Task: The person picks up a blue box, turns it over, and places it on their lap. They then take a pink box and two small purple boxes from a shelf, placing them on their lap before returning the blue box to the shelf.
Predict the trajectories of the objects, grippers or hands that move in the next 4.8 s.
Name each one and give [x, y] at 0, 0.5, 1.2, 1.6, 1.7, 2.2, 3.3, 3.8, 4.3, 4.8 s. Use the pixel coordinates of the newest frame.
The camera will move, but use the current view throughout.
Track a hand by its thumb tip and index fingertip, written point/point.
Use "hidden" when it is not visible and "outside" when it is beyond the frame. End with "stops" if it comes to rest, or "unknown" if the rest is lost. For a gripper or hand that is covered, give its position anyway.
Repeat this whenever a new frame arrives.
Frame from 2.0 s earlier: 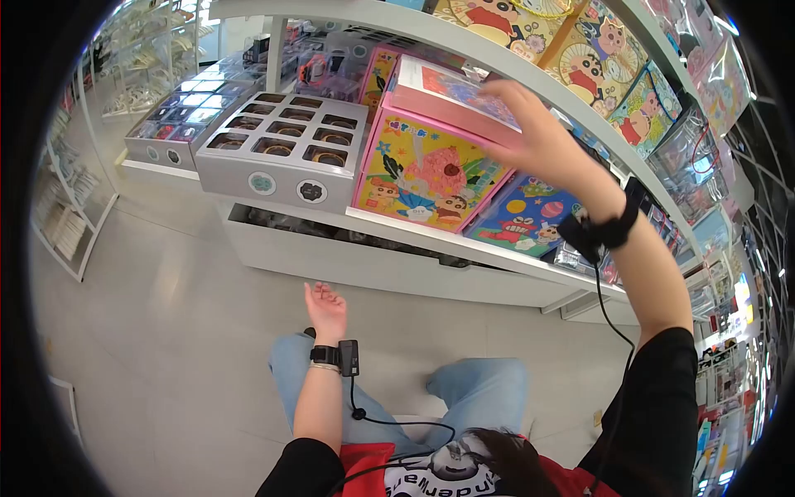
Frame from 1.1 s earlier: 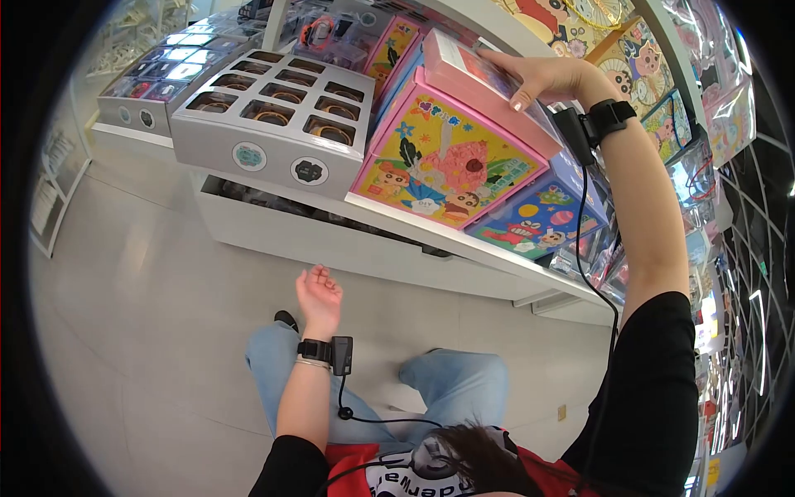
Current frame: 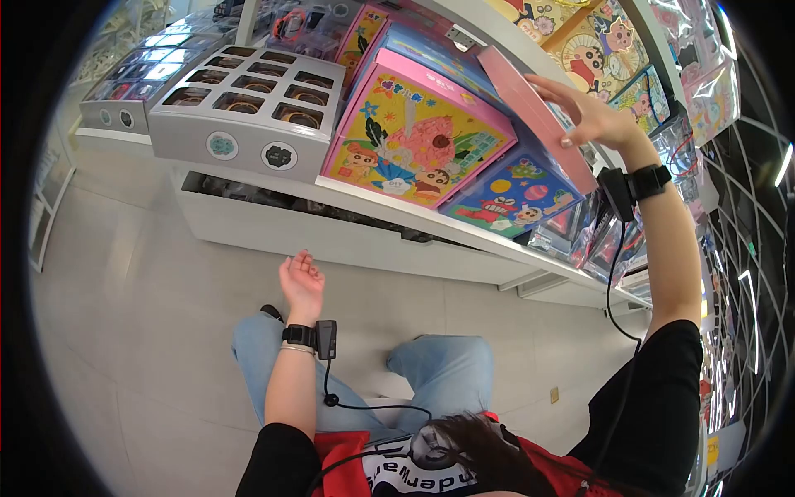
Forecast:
flat salmon-pink box: [537, 118] [560, 140] [554, 147] hidden hidden hidden hidden [558, 153] stops
pink and yellow cartoon box: [414, 139] [414, 139] [414, 139] [414, 139] [414, 139] [407, 137] [454, 172] [454, 295] [393, 300] [352, 321]
right hand: [563, 147]/[530, 80] [575, 160]/[555, 107] [547, 137]/[541, 93] [439, 125]/[449, 60] [425, 124]/[444, 58] [422, 133]/[441, 63] [512, 208]/[532, 147] [502, 326]/[511, 286] [404, 309]/[417, 297] [361, 336]/[371, 322]

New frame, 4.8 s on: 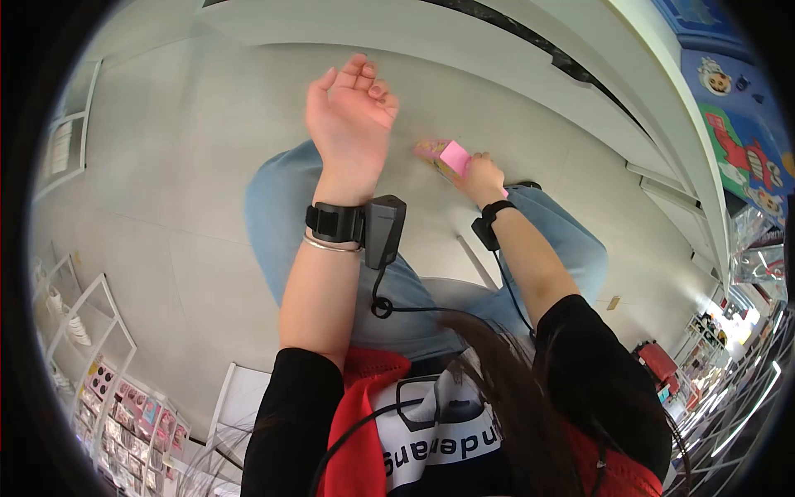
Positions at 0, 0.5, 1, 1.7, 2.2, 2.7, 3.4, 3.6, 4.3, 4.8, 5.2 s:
pink and yellow cartoon box: [450, 160] [435, 185] [447, 202] stops
blue cartoon box: [702, 19] [702, 19] [702, 19] [702, 19] hidden hidden [603, 265] [556, 245] [542, 157] [521, 143] [489, 154]
left hand: [334, 73]/[361, 60] [333, 73]/[361, 62] [331, 74]/[359, 62] [340, 73]/[369, 62] [340, 72]/[371, 61] [346, 71]/[375, 60] [387, 70]/[420, 59] [468, 118]/[503, 111] [484, 155]/[476, 98] [392, 73]/[399, 66] [379, 67]/[390, 62]
right hand: [457, 177]/[477, 161] [453, 197]/[460, 179] [471, 176]/[476, 153] unknown

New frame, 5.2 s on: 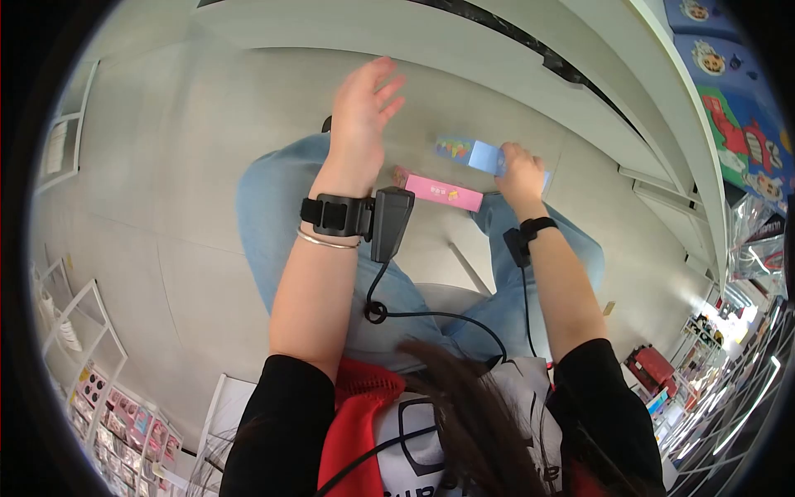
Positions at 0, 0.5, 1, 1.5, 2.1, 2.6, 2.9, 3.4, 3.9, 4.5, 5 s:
blue cartoon box: [484, 157] [453, 161] [460, 170] stops
blue cartoon box: hidden hidden hidden hidden hidden hidden hidden [769, 295] [537, 178] [447, 129] [454, 140]
left hand: [378, 62]/[389, 60] [382, 65]/[392, 60] [378, 63]/[390, 56] [376, 64]/[392, 57] [385, 66]/[401, 62] [388, 67]/[405, 63] [383, 67]/[401, 63] [384, 67]/[399, 63] [372, 64]/[389, 57] [362, 60]/[381, 54] [363, 57]/[382, 52]
right hand: [503, 174]/[504, 152] [467, 177]/[468, 156] [446, 176]/[454, 153] [645, 152]/[650, 78] unknown

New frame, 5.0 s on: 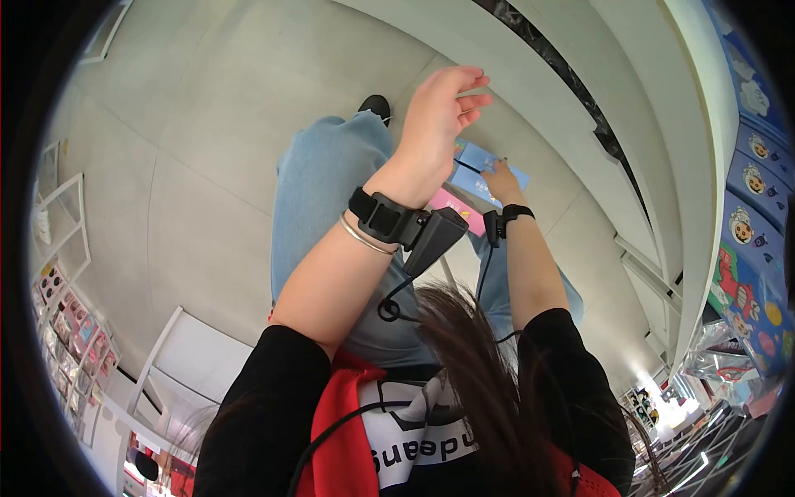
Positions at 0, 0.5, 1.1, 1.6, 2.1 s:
blue cartoon box: [484, 163] [493, 179] stops
right hand: [484, 172]/[497, 159] [539, 194]/[540, 172] unknown

